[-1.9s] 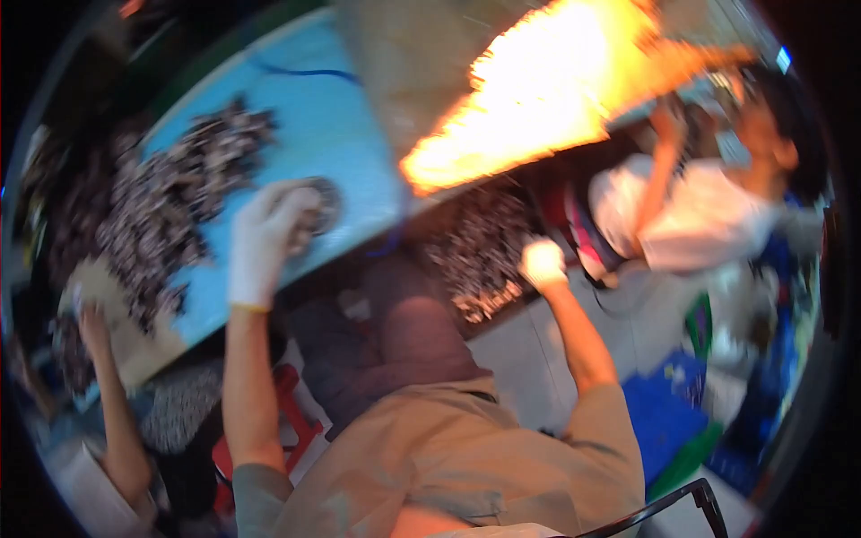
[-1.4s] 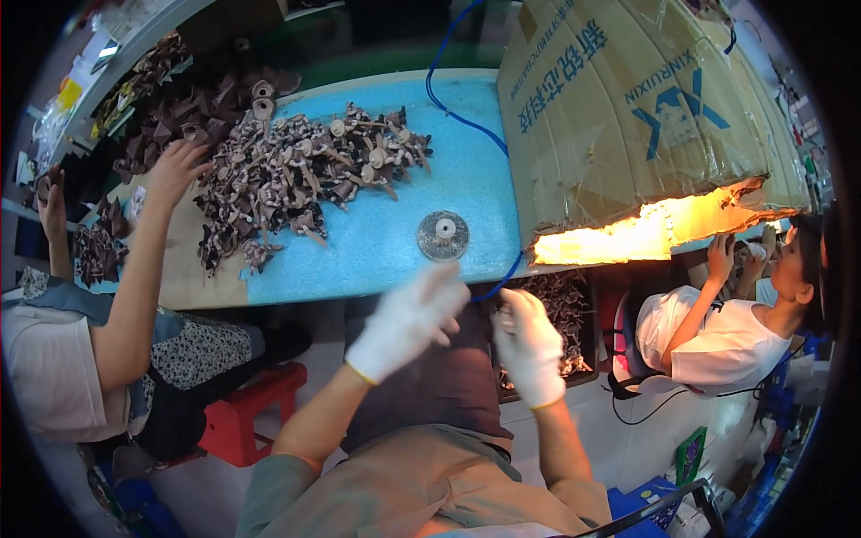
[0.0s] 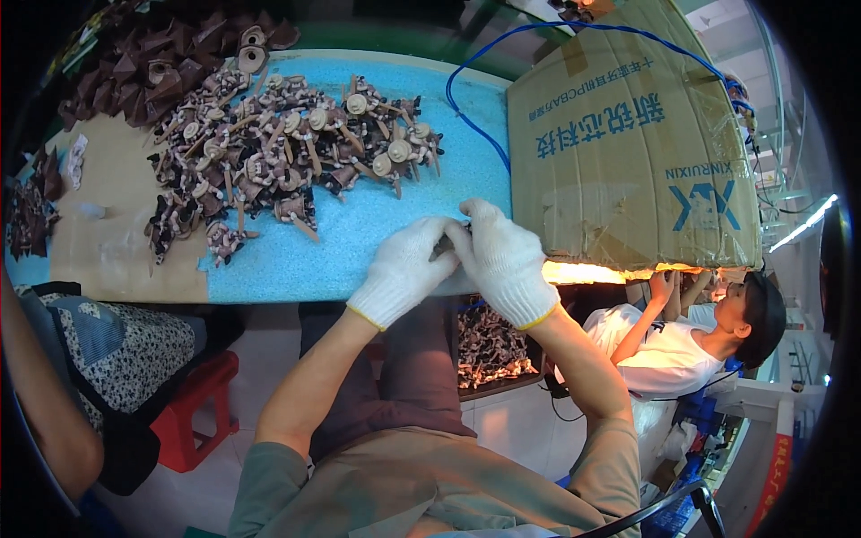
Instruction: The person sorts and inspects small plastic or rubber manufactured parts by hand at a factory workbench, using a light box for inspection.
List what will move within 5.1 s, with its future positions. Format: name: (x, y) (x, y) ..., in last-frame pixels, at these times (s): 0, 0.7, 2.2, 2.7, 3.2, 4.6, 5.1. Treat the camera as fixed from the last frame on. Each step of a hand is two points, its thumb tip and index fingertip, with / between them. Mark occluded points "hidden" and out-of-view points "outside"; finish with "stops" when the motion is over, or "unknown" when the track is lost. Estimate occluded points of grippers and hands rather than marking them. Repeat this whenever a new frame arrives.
small brown plastic figurine: (457, 235) (466, 201) hidden hidden hidden hidden hidden
left hand: (458, 254)/(452, 231) (466, 193)/(465, 184) (421, 257)/(424, 224) (460, 231)/(456, 227) (452, 224)/(444, 224) (477, 211)/(471, 189) (456, 200)/(459, 195)
right hand: (453, 227)/(474, 210) (465, 213)/(474, 196) (562, 248)/(557, 251) (462, 237)/(457, 226) (510, 347)/(518, 344) (457, 230)/(474, 219) (455, 215)/(468, 187)

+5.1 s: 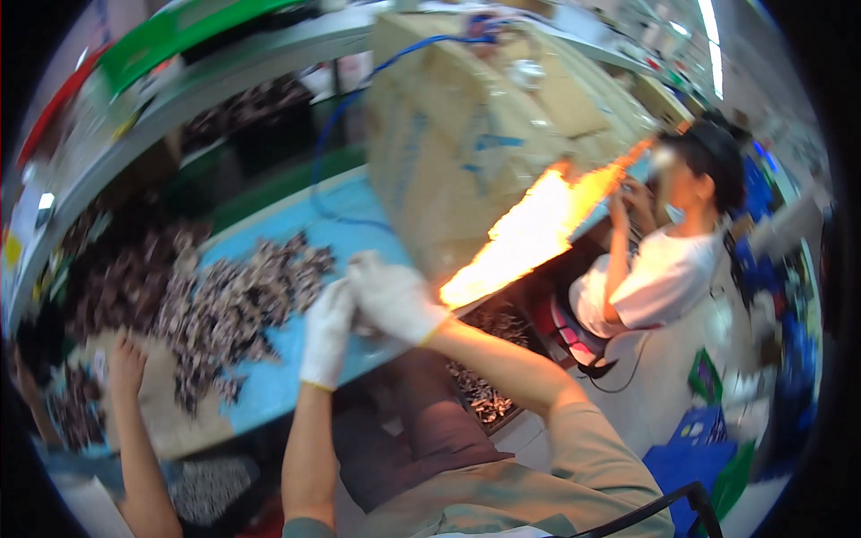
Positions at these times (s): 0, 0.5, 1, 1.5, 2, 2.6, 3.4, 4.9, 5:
small brown plastic figurine: hidden hidden hidden hidden hidden hidden (524, 349) (376, 315) (371, 307)
left hand: (350, 287)/(359, 281) (336, 289)/(331, 274) (349, 327)/(346, 317) (365, 310)/(370, 303) (367, 306)/(368, 301) (367, 300)/(367, 300) (379, 367)/(382, 355) (383, 315)/(375, 301) (368, 311)/(365, 299)
right hand: (364, 296)/(360, 271) (494, 242)/(495, 241) (484, 197)/(483, 191) (397, 310)/(391, 303) (383, 323)/(379, 306) (528, 387)/(533, 378) (514, 358)/(523, 354) (374, 310)/(390, 296) (376, 305)/(390, 293)

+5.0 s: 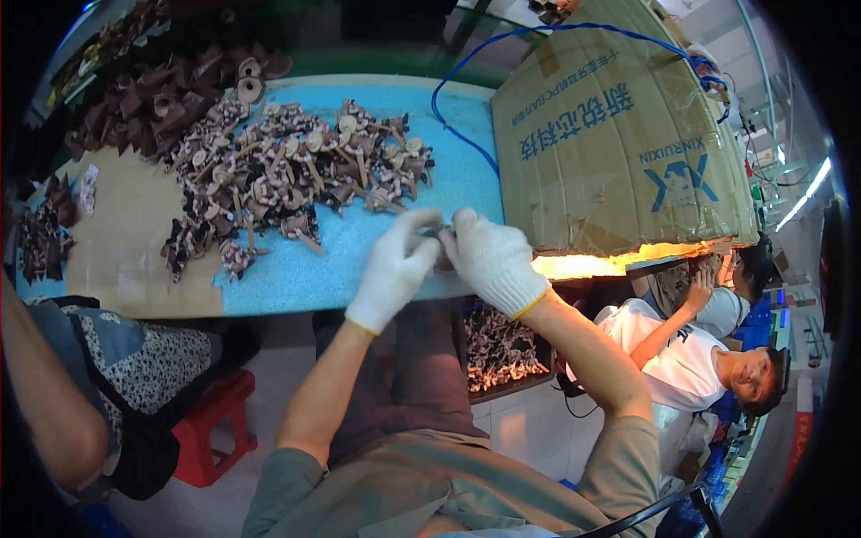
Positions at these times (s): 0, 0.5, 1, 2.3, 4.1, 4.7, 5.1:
small brown plastic figurine: (445, 237) (468, 208) hidden hidden hidden hidden hidden
left hand: (447, 242)/(442, 224) (438, 208)/(442, 199) (316, 135)/(307, 112) (409, 267)/(410, 244) (447, 215)/(438, 223) (448, 217)/(440, 215) (438, 267)/(432, 258)
right hand: (450, 236)/(469, 231) (448, 235)/(458, 219) (463, 284)/(475, 256) (573, 206)/(583, 207) (493, 330)/(495, 322) (501, 312)/(516, 307) (523, 329)/(535, 325)

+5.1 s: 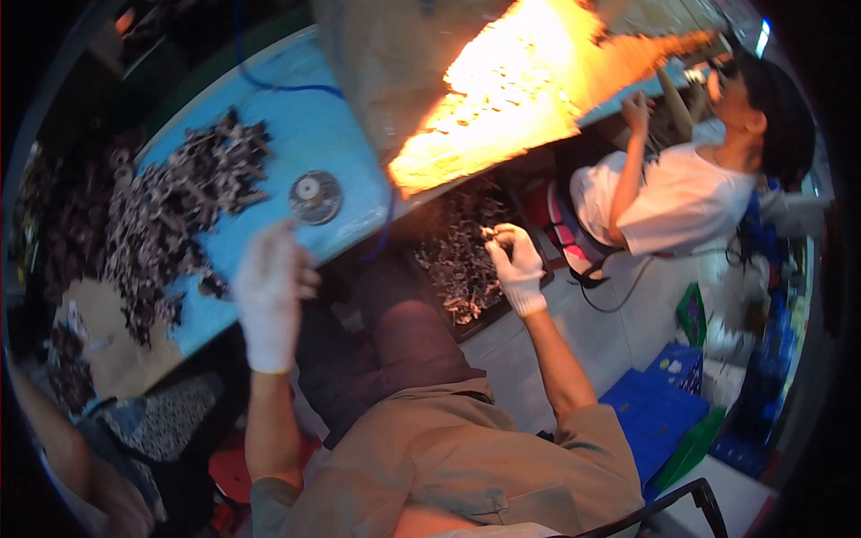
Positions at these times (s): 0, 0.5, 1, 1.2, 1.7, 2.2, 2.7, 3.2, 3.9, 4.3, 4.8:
small brown plastic figurine: (491, 237) (368, 261) (345, 167) (338, 173) (273, 177) (206, 186) hidden hidden hidden hidden hidden
small brown plastic figurine: hidden hidden hidden hidden hidden hidden hidden hidden hidden (506, 261) (343, 186)
left hand: (301, 232)/(312, 222) (349, 251)/(365, 234) (344, 198)/(329, 170) (341, 194)/(333, 170) (321, 152)/(331, 140) (209, 194)/(213, 181) (239, 262)/(226, 245) (312, 183)/(313, 168) (307, 176)/(314, 180) (301, 175)/(307, 171) (333, 192)/(337, 180)
right hand: (490, 246)/(501, 237) (388, 240)/(382, 218) (324, 175)/(354, 156) (323, 179)/(351, 159) (337, 191)/(346, 174) (191, 165)/(226, 164) (302, 235)/(297, 225) (319, 203)/(325, 181) (479, 238)/(496, 250) (530, 241)/(500, 244) (341, 186)/(359, 169)

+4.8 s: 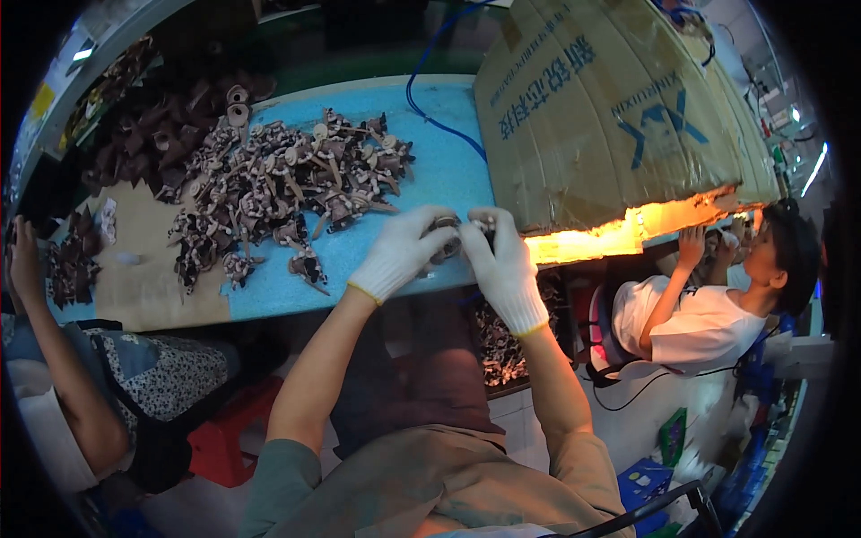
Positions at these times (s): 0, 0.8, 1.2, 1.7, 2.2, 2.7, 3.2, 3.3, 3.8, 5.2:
small brown plastic figurine: (461, 230) (466, 214) (459, 214) (451, 214) (442, 214) (453, 235) (448, 185) (440, 157) stops
left hand: (452, 232)/(451, 221) (442, 210)/(441, 218) (442, 183)/(444, 178) (471, 200)/(479, 197) (419, 190)/(440, 185) (441, 229)/(443, 220) (446, 187)/(445, 166) (423, 166)/(427, 145) (425, 238)/(413, 206) (435, 209)/(434, 210)
right hand: (469, 231)/(478, 221) (460, 206)/(473, 208) (454, 222)/(469, 214) (469, 235)/(473, 230) (446, 198)/(470, 195) (457, 202)/(452, 219) (460, 169)/(455, 177) (459, 200)/(464, 191) (556, 159)/(557, 162) (493, 306)/(492, 297)

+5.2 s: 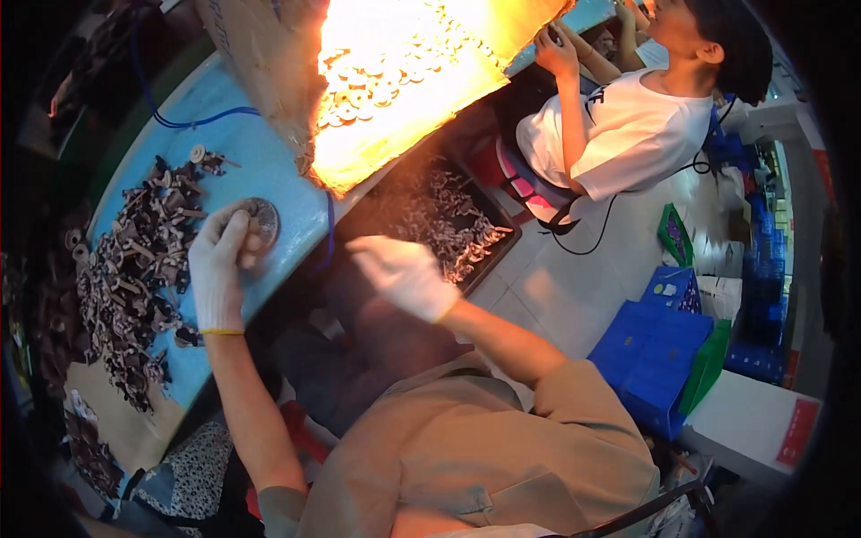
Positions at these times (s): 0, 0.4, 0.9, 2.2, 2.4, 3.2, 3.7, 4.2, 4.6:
small brown plastic figurine: hidden hidden (436, 225) hidden hidden (251, 238) hidden hidden hidden
left hand: (237, 210)/(245, 205) (239, 211)/(248, 209) (207, 252)/(208, 236) (238, 195)/(235, 179) (242, 182)/(243, 166) (246, 255)/(222, 227) (168, 198)/(151, 190) (249, 251)/(228, 236) (253, 244)/(239, 230)
right hand: (367, 248)/(362, 239) (430, 239)/(444, 215) (432, 222)/(425, 226) (271, 217)/(267, 203) (281, 199)/(278, 188) (227, 202)/(250, 238) (337, 231)/(340, 229) (342, 57)/(368, 60) (393, 89)/(396, 104)

